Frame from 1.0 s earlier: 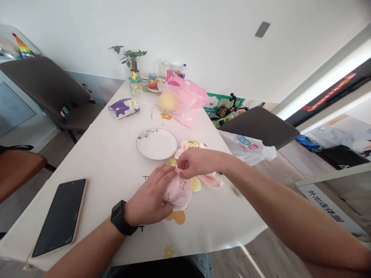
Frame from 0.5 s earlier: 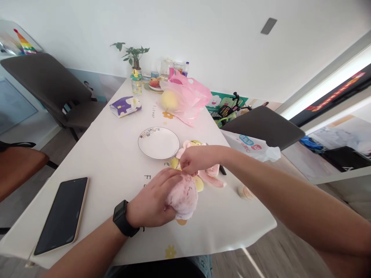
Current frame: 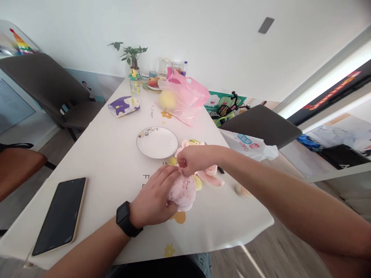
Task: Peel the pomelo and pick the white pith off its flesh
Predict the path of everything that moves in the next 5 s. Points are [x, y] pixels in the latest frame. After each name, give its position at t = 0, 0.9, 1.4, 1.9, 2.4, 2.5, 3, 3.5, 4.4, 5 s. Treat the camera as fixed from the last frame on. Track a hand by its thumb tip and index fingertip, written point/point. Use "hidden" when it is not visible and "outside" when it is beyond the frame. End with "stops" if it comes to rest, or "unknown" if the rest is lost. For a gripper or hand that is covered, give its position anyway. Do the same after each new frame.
peeled pink pomelo: [181, 192] [181, 193] [181, 194] [175, 190] [167, 179] [166, 179] [170, 177] [171, 177] [168, 178] [163, 177]
left hand: [169, 199]/[186, 174] [168, 200]/[184, 177] [169, 200]/[185, 176] [162, 200]/[173, 175] [157, 185]/[156, 166] [158, 185]/[156, 164] [170, 181]/[159, 162] [172, 180]/[166, 162] [168, 188]/[161, 166] [165, 184]/[153, 163]
right hand: [186, 174]/[186, 171] [185, 173]/[193, 174] [193, 176]/[194, 173] [196, 160]/[197, 163] [186, 174]/[183, 167] [179, 184]/[179, 170] [175, 186]/[183, 163] [179, 182]/[182, 163] [179, 184]/[181, 195] [181, 183]/[185, 195]

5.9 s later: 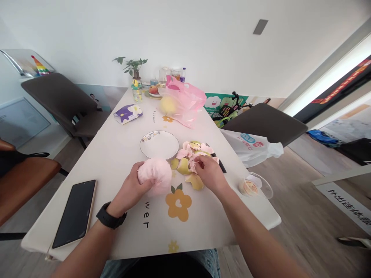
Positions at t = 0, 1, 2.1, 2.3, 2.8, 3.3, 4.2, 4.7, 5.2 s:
peeled pink pomelo: [156, 175] [168, 179] [168, 180] [168, 179] [168, 181] [166, 182] [160, 184] [160, 193] [167, 198]
left hand: [152, 178]/[146, 164] [167, 187]/[164, 168] [167, 189]/[164, 169] [166, 189]/[163, 168] [164, 190]/[165, 171] [162, 193]/[163, 171] [153, 198]/[151, 168] [146, 208]/[154, 176] [149, 211]/[166, 184]
right hand: [197, 165]/[193, 163] [183, 182]/[184, 179] [184, 177]/[189, 182] [182, 179]/[183, 179] [185, 179]/[189, 180] [182, 180]/[181, 181] [196, 157]/[189, 155] [173, 190]/[172, 184] [184, 194]/[183, 188]

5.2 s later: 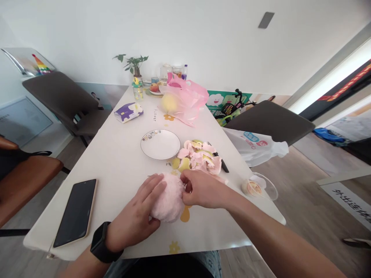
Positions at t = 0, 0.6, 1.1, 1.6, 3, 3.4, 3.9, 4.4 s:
peeled pink pomelo: [168, 198] [158, 186] [164, 179] [166, 177] [166, 178] [164, 179] stops
left hand: [150, 212]/[167, 184] [149, 199]/[148, 171] [164, 180]/[154, 159] [170, 179]/[164, 163] [169, 181]/[162, 164] [165, 179]/[158, 164] [168, 182]/[162, 164] [164, 180]/[159, 163]
right hand: [186, 194]/[184, 188] [166, 207]/[167, 170] [172, 190]/[170, 166] [176, 184]/[173, 184] [174, 185]/[173, 181] [174, 184]/[175, 181] [175, 187]/[179, 184] [175, 188]/[178, 186]

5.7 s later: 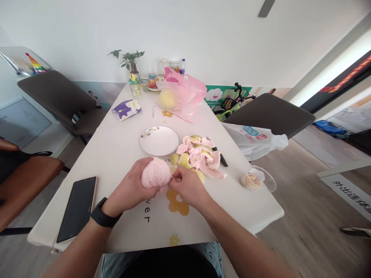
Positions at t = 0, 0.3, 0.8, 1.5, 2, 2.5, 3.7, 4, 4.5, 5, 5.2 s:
peeled pink pomelo: [157, 176] [149, 177] [150, 177] [156, 174] [155, 176] [154, 176] [149, 174] [150, 173] [153, 171] stops
left hand: [154, 186]/[152, 160] [147, 183]/[144, 159] [150, 180]/[146, 158] [157, 181]/[154, 157] [155, 181]/[153, 158] [155, 182]/[152, 158] [150, 177]/[147, 156] [151, 170]/[145, 155] [156, 171]/[149, 156] [159, 170]/[153, 156] [159, 169]/[154, 156]
right hand: [174, 181]/[177, 181] [184, 171]/[187, 173] [179, 167]/[176, 156] [173, 178]/[174, 178] [171, 175]/[169, 175] [171, 173]/[172, 176] [189, 155]/[188, 151] [162, 182]/[161, 175] [165, 180]/[162, 183] [166, 179]/[166, 184] [167, 180]/[167, 184]

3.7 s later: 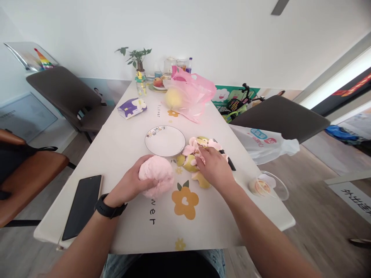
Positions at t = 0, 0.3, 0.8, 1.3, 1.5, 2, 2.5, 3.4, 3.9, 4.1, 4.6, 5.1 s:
left hand: [157, 179]/[154, 157] [159, 172]/[152, 156] [164, 173]/[156, 156] [167, 172]/[161, 157] [168, 171]/[162, 157] [159, 166]/[156, 155] [162, 167]/[159, 155] [157, 164]/[153, 155] [159, 166]/[154, 155] [160, 167]/[154, 156] [163, 170]/[155, 156] [151, 163]/[149, 154]
right hand: [197, 157]/[196, 153] [170, 184]/[169, 176] [172, 183]/[170, 185] [174, 181]/[173, 187] [175, 182]/[174, 187] [175, 180]/[168, 173] [172, 181]/[173, 181] [169, 178]/[171, 180] [168, 179]/[170, 181] [167, 176]/[169, 178] [170, 180]/[171, 186] [191, 168]/[187, 170]

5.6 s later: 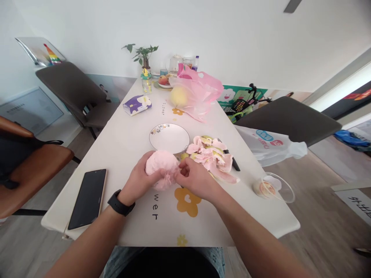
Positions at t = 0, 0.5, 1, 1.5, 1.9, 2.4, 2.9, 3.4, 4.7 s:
peeled pink pomelo: [162, 169] [163, 170] [162, 171] [162, 171] [157, 167] [162, 168] [169, 174] stops
left hand: [164, 169]/[158, 152] [166, 170]/[159, 153] [164, 170]/[158, 153] [163, 170]/[157, 153] [155, 164]/[155, 151] [157, 174]/[159, 153] [161, 180]/[169, 157] stops
right hand: [176, 174]/[180, 172] [180, 175]/[182, 175] [179, 174]/[181, 172] [182, 174]/[184, 173] [200, 163]/[199, 166] [181, 169]/[180, 160] [181, 173]/[190, 171] [181, 168]/[184, 171] [202, 155]/[199, 170]

